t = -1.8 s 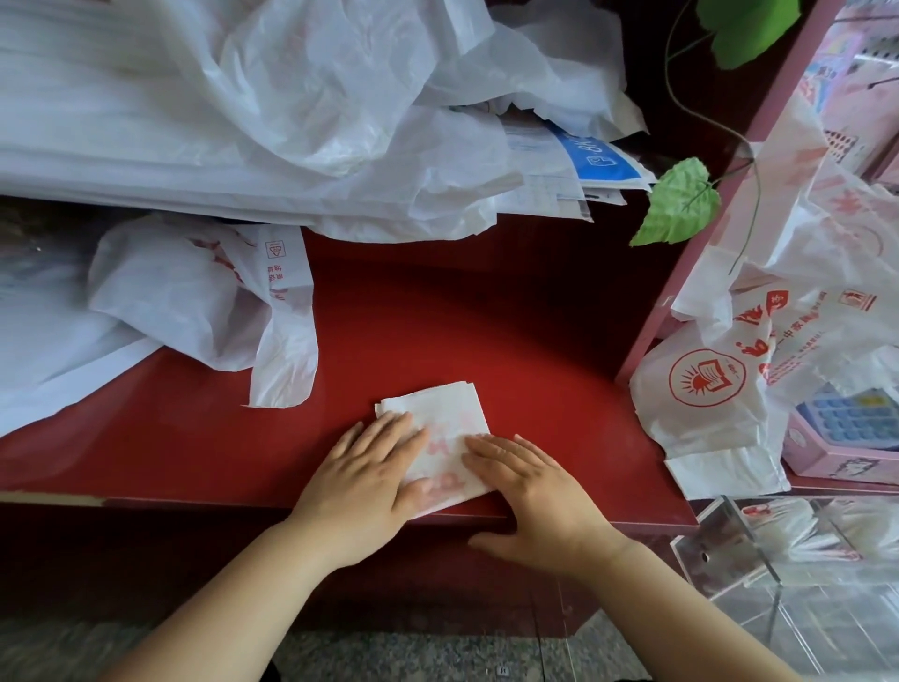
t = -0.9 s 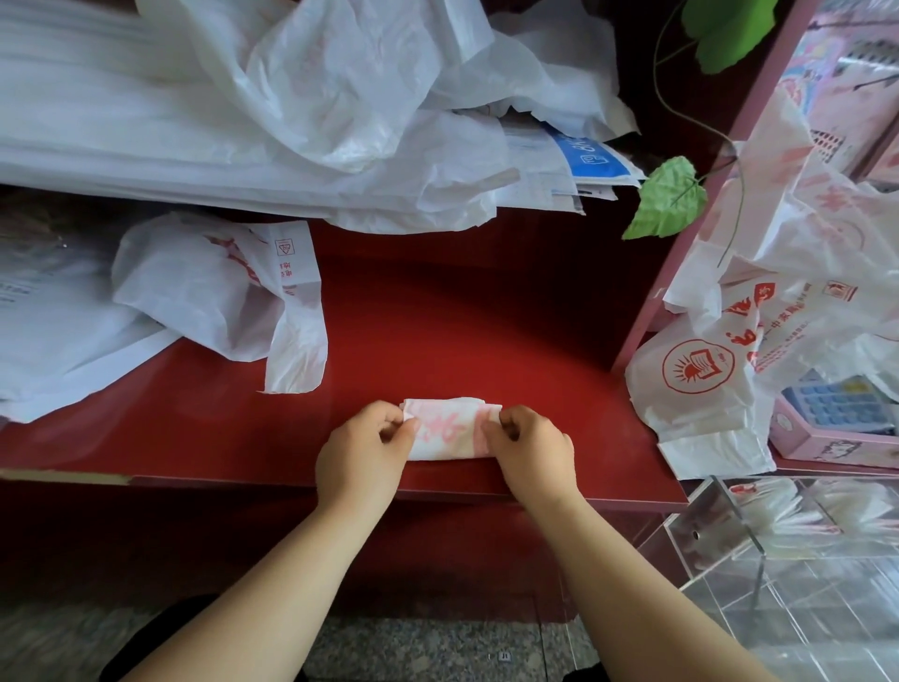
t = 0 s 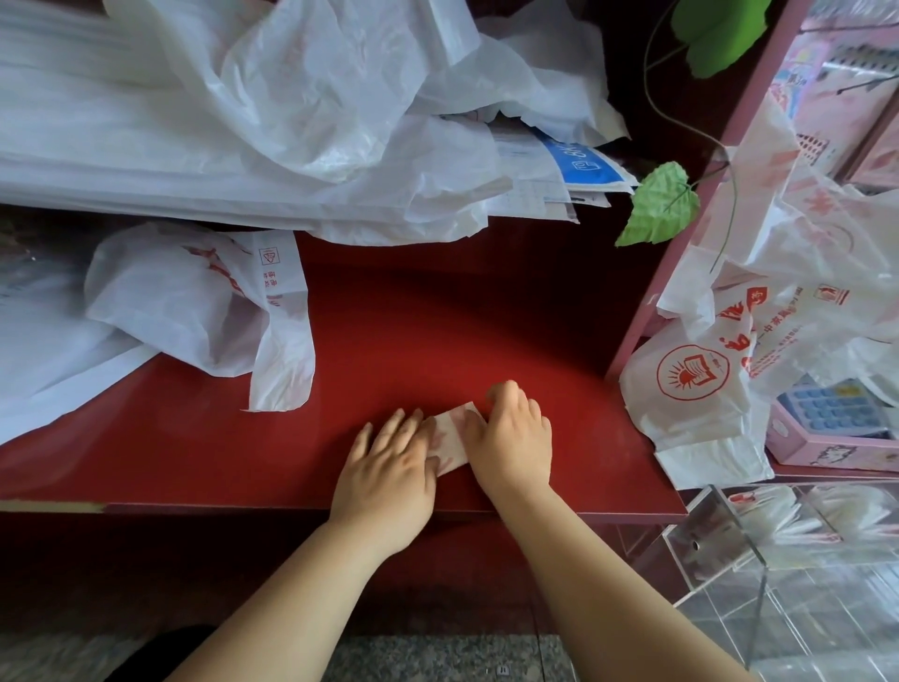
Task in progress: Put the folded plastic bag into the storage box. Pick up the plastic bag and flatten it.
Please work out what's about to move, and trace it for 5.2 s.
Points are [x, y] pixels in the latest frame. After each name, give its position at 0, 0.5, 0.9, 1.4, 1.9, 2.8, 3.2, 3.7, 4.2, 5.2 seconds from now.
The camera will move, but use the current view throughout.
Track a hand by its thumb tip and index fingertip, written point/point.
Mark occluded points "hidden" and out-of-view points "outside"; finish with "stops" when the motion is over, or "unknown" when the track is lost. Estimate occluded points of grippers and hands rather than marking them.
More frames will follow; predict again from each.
folded white plastic bag with red print: [447, 440] [448, 443] [443, 463] [492, 467] [488, 486] [621, 573] outside outside outside outside
left hand: [433, 438]/[434, 391] [436, 442]/[428, 393] [433, 475]/[412, 414] [438, 452]/[436, 451] [459, 494]/[453, 458] [554, 519]/[583, 516] [791, 455]/[802, 452] outside outside [493, 495]/[492, 489]
right hand: [472, 400]/[486, 392] [460, 419]/[459, 383] [482, 458]/[484, 421] [589, 492]/[571, 459] [498, 559]/[493, 480] [625, 483]/[625, 447] [895, 454]/[893, 445] outside outside [698, 447]/[672, 437]

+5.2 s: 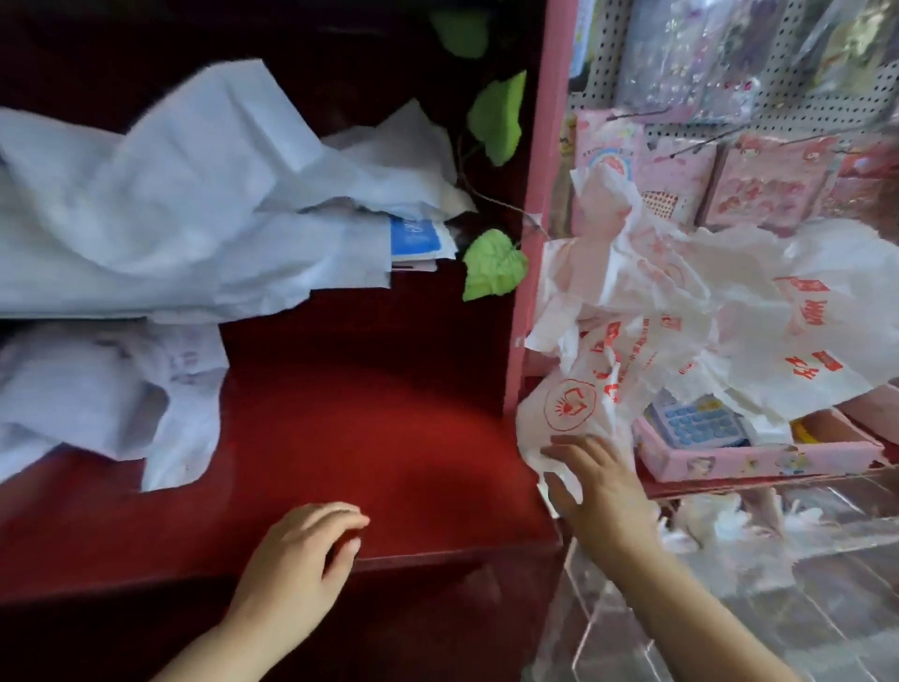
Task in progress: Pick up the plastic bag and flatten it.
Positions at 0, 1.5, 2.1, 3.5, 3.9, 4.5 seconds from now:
white plastic bag with red logo and lettering: [119, 397] [192, 454] [279, 466] [263, 472] [269, 474] [254, 479]
left hand: [360, 540]/[371, 537] [136, 409]/[189, 420] [191, 498]/[170, 525] [118, 481]/[99, 529] [118, 488]/[102, 501] [121, 498]/[90, 462]
right hand: [545, 470]/[535, 465] [107, 537]/[199, 409] [291, 527]/[289, 536] [437, 467]/[441, 439] [440, 490]/[448, 448] [425, 512]/[419, 480]

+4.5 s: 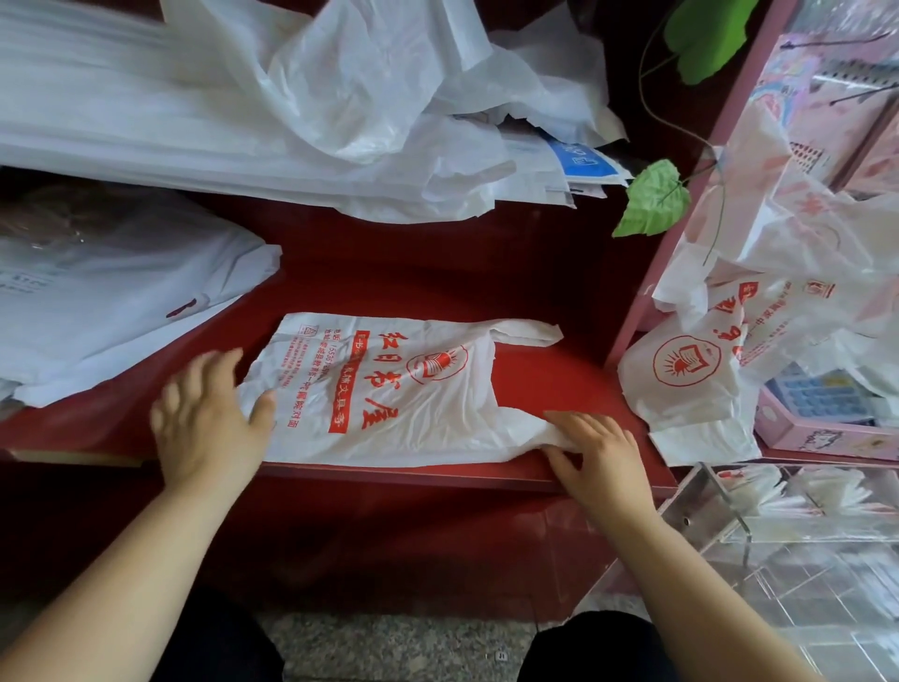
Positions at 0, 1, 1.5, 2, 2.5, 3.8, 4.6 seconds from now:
white plastic bag with red logo and lettering: [386, 389] [381, 390] [380, 387] [382, 387] [390, 387] [408, 397] [415, 397]
left hand: [265, 389]/[235, 352] [359, 409]/[344, 368] [357, 408]/[344, 368] [354, 418]/[347, 370] [448, 449]/[440, 440] [427, 471]/[419, 386] [386, 425]/[379, 378]
right hand: [543, 444]/[535, 414] [505, 457]/[532, 445] [564, 443]/[568, 446] [581, 458]/[593, 454] [604, 404]/[590, 429] [650, 472]/[628, 428] [500, 493]/[530, 478]

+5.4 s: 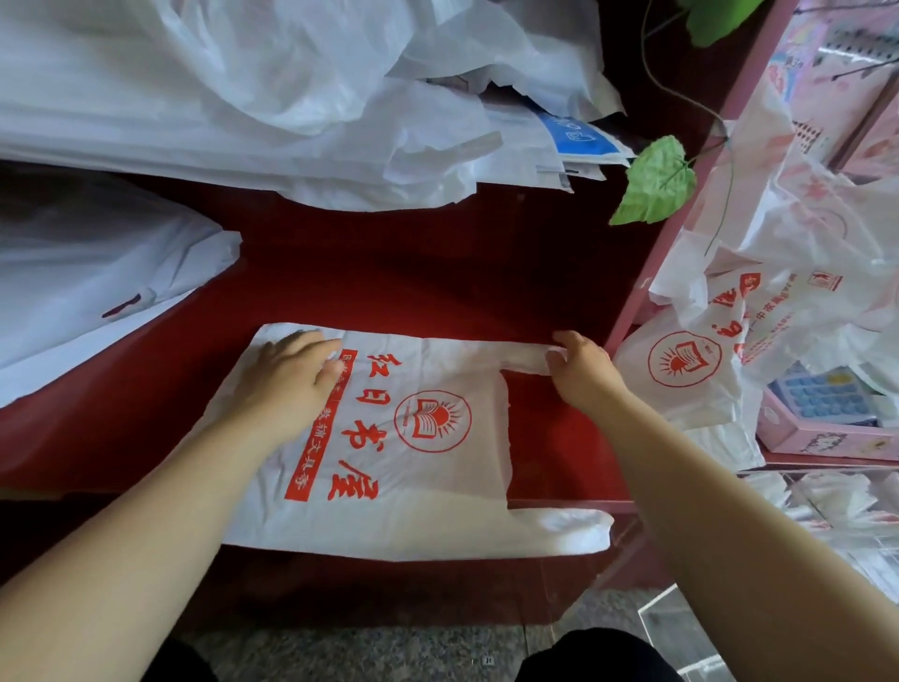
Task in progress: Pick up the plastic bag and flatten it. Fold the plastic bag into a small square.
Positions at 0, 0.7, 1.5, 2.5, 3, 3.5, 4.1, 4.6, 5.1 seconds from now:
white plastic bag with red logo and lettering: [377, 439] [359, 425] [337, 393] [341, 383] [338, 385] [305, 392] [317, 395] [330, 385] [339, 386]
left hand: [335, 347]/[338, 323] [326, 350]/[315, 317] [436, 481]/[440, 472] [420, 428]/[430, 423] [414, 433]/[424, 425] [415, 453]/[421, 440] [402, 470]/[400, 453] [387, 436]/[391, 385] [374, 444]/[376, 381]
right hand: [554, 347]/[555, 329] [546, 333]/[548, 317] [532, 499]/[522, 462] [524, 442]/[504, 413] [507, 479]/[498, 447] [526, 414]/[522, 397] [554, 444]/[541, 403] [580, 417]/[584, 375] [588, 423]/[584, 388]

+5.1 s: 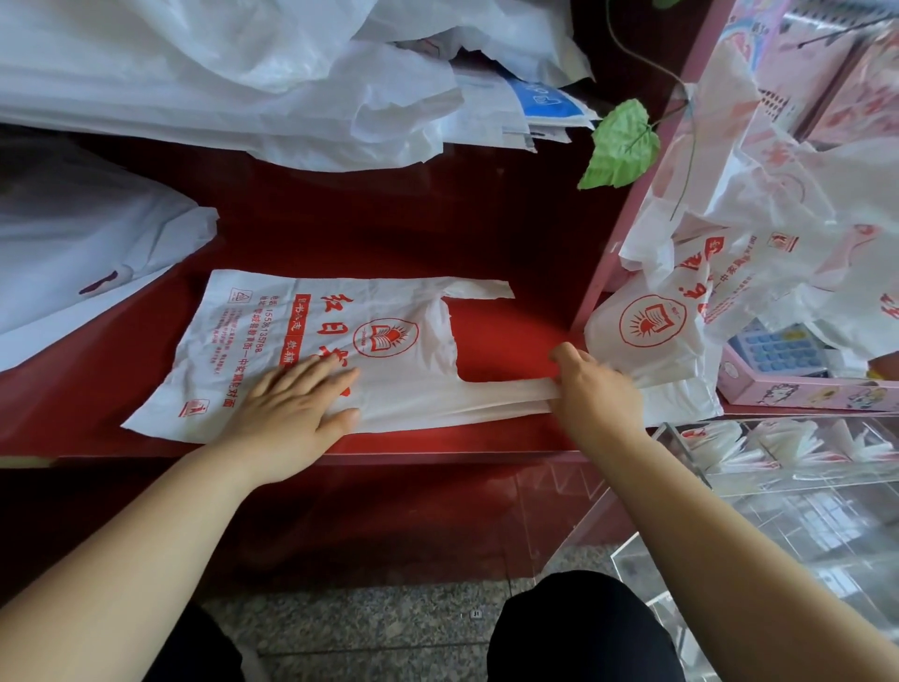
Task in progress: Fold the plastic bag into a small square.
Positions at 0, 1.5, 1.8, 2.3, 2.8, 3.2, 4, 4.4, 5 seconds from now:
white plastic bag with red logo and lettering: [320, 352] [289, 338] [269, 339] [344, 358] [355, 376] [368, 392] [377, 374] [367, 380] [374, 394]
left hand: [356, 403]/[356, 347] [408, 499]/[408, 432] [338, 451]/[326, 473] [287, 460]/[289, 463] [247, 450]/[244, 460] [229, 366]/[227, 385] [337, 449]/[316, 404] [293, 432]/[300, 410] [257, 460]/[282, 437]
right hand: [560, 381]/[556, 349] [465, 488]/[474, 442] [468, 377]/[475, 336] [514, 532]/[513, 464] [521, 483]/[497, 460] [487, 345]/[485, 356] [443, 334]/[466, 287] [391, 441]/[398, 394] [487, 485]/[469, 421]

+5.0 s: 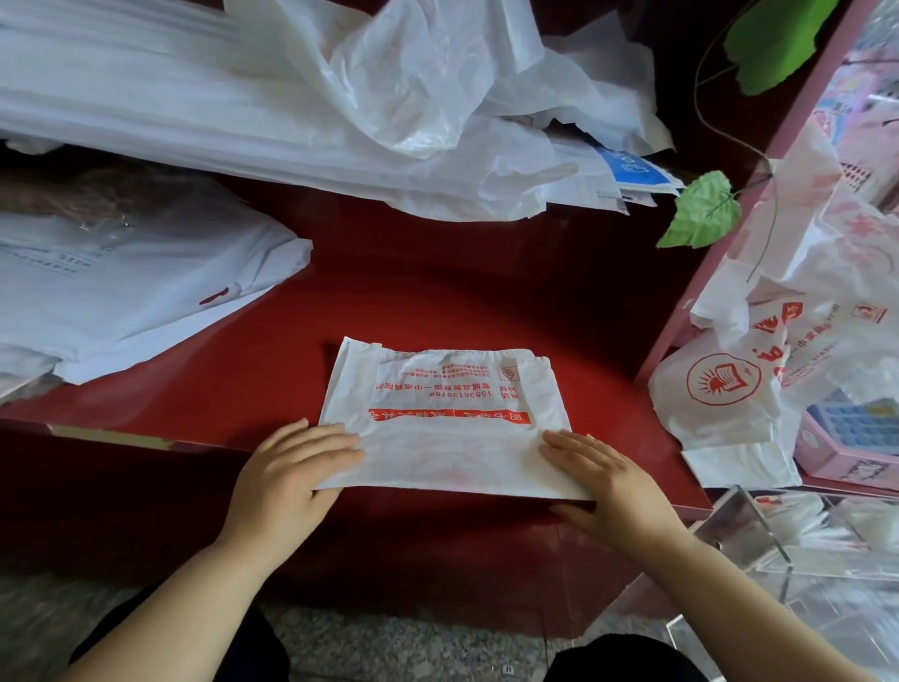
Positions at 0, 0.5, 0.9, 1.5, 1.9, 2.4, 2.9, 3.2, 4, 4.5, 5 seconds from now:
white plastic bag with red logo and lettering: [447, 419] [440, 432] [441, 413] [416, 407] [426, 406] [419, 407] [436, 411] [433, 424] [483, 405] [465, 401] [465, 394]
left hand: [341, 466]/[361, 449] [308, 477]/[358, 434] [334, 412]/[321, 437] [306, 394]/[290, 371] [368, 379]/[360, 353] [387, 392]/[382, 353] [352, 370]/[369, 355] [362, 526]/[381, 421] [465, 382]/[463, 379] [424, 390]/[417, 373] [486, 415]/[458, 410]
right hand: [547, 523]/[532, 457] [547, 503]/[535, 460] [564, 424]/[578, 451] [532, 382]/[531, 390] [529, 387]/[529, 397] [417, 370]/[419, 345] [523, 411]/[526, 396] [534, 390]/[523, 370] [494, 433]/[510, 471] [502, 400]/[500, 417] [496, 393]/[495, 395]

